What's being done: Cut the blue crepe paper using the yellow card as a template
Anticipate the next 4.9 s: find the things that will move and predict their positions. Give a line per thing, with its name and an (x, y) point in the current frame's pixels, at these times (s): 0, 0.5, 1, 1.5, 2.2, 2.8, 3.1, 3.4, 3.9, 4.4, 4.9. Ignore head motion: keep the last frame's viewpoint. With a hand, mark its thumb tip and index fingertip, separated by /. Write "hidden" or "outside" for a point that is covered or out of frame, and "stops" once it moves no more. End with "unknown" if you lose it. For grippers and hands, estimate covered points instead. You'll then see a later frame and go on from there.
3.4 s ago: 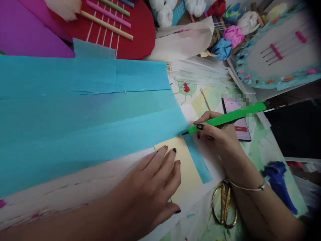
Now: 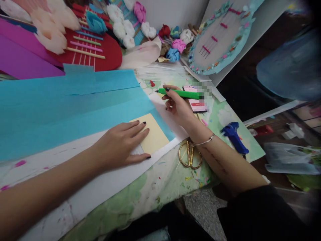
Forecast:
green utility knife: (180, 93) (178, 106) (177, 115) (181, 115) (175, 105) stops
yellow card: (152, 135) (150, 133) (121, 145) (77, 163) (98, 177) stops
blue crepe paper sheet: (75, 110) (75, 110) (75, 110) (75, 110) (65, 113) (70, 113) (77, 113) (80, 113) stops
left hand: (150, 154)/(148, 131) (144, 155)/(146, 151) unknown
right hand: (167, 91)/(166, 88) (171, 108)/(170, 98) (180, 108)/(171, 107) (178, 113)/(167, 107) (168, 115)/(175, 124) (159, 127)/(164, 132) (162, 125)/(162, 131) (162, 126)/(162, 133) (161, 125)/(163, 133) (160, 124)/(165, 133) (158, 123)/(164, 132)

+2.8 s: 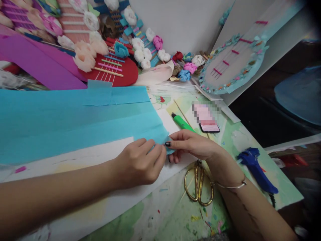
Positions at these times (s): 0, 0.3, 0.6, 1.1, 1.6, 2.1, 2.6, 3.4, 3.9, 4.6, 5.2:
blue crepe paper sheet: (80, 122) (87, 122) (90, 122) stops
left hand: (165, 153)/(161, 153) (160, 154)/(164, 152) (160, 155)/(164, 152) (160, 148)/(161, 145) (159, 147)/(161, 145) (159, 147)/(160, 146) (159, 148)/(159, 146) (159, 146)/(159, 146) (159, 148)/(160, 147) (159, 146)/(158, 148) (157, 144)/(157, 146)
right hand: (164, 146)/(169, 153) (167, 145)/(167, 151) (167, 146)/(166, 153) (166, 144)/(167, 153) (165, 143)/(169, 154) (163, 141)/(169, 152) (164, 143)/(170, 155) (162, 142)/(170, 152) (160, 138)/(169, 149) (160, 137)/(168, 149) (164, 141)/(169, 149)

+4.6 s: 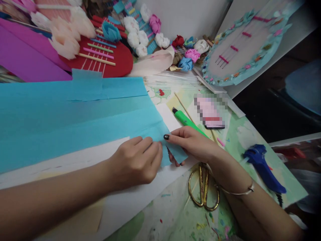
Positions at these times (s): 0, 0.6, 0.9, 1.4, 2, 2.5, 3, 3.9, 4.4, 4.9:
blue crepe paper sheet: (78, 122) (80, 122) (78, 122) (80, 122) (79, 121) (80, 121) (80, 120) (60, 114) (79, 112) (92, 112)
gold scissors: (204, 180) (204, 180) (204, 180) (204, 180) (204, 180) (204, 180) (204, 180) (211, 174) (202, 171) (182, 155)
left hand: (160, 149)/(159, 150) (157, 146)/(157, 147) (157, 146)/(157, 147) (154, 142)/(156, 142) (155, 143)/(156, 144) (158, 144)/(158, 144) (157, 149)/(160, 151) (159, 154)/(160, 152) (161, 162)/(165, 157) (156, 177)/(168, 162)
right hand: (161, 138)/(170, 151) (165, 141)/(171, 150) (164, 140)/(171, 150) (162, 137)/(169, 145) (163, 137)/(170, 147) (164, 136)/(172, 146) (189, 123)/(194, 134) (210, 187)/(211, 169) (203, 179)/(202, 192) (177, 167)/(185, 176)

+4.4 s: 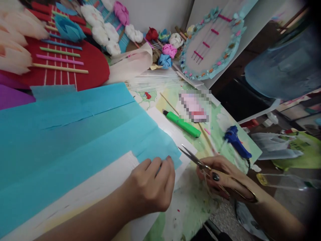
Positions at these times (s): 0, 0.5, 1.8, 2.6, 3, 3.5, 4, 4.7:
blue crepe paper sheet: (75, 147) (87, 141) stops
gold scissors: (208, 171) (186, 157) (179, 154) (178, 154) (178, 154) (180, 154) (174, 149) (172, 148)
left hand: (170, 167)/(172, 162) (171, 182)/(175, 165) (172, 180)/(176, 168) (171, 178)/(176, 168) (171, 179)/(177, 168) (171, 177)/(177, 167) (170, 181)/(177, 169) (170, 181)/(177, 169)
right hand: (208, 174)/(205, 180) (182, 166)/(189, 171) (175, 165)/(187, 167) (172, 164)/(186, 168) (171, 165)/(184, 169) (174, 165)/(187, 169) (171, 159)/(184, 163) (169, 160)/(181, 162)

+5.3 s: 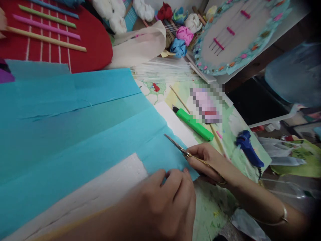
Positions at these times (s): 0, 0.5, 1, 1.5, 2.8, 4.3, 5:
blue crepe paper sheet: (83, 139) (83, 140) (83, 140) (83, 140) (76, 142) hidden hidden
gold scissors: (191, 157) (191, 158) (189, 154) (187, 153) (207, 146) (245, 177) (245, 177)
left hand: (187, 196)/(191, 182) (188, 196)/(190, 184) (190, 199)/(190, 186) (190, 199)/(189, 186) (188, 194)/(190, 178) (120, 96)/(120, 95) (121, 96)/(122, 95)
right hand: (184, 166)/(196, 168) (185, 167)/(199, 170) (182, 162)/(197, 166) (179, 162)/(195, 167) (196, 152)/(198, 157) (156, 135)/(161, 124) (156, 136)/(160, 116)

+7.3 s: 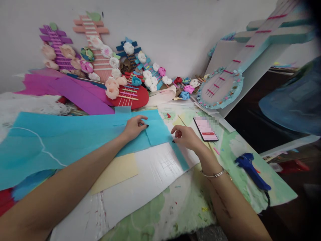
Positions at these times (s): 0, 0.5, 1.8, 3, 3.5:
green utility knife: (195, 142) (195, 142) (185, 133) (180, 128) (176, 129)
left hand: (148, 121)/(147, 120) (157, 137)/(155, 135) (153, 147)/(151, 143) (156, 138)/(150, 140) (156, 138)/(149, 140)
right hand: (176, 142)/(171, 137) (172, 144)/(160, 142) (188, 136)/(188, 133) (175, 127)/(172, 126) (173, 132)/(171, 128)

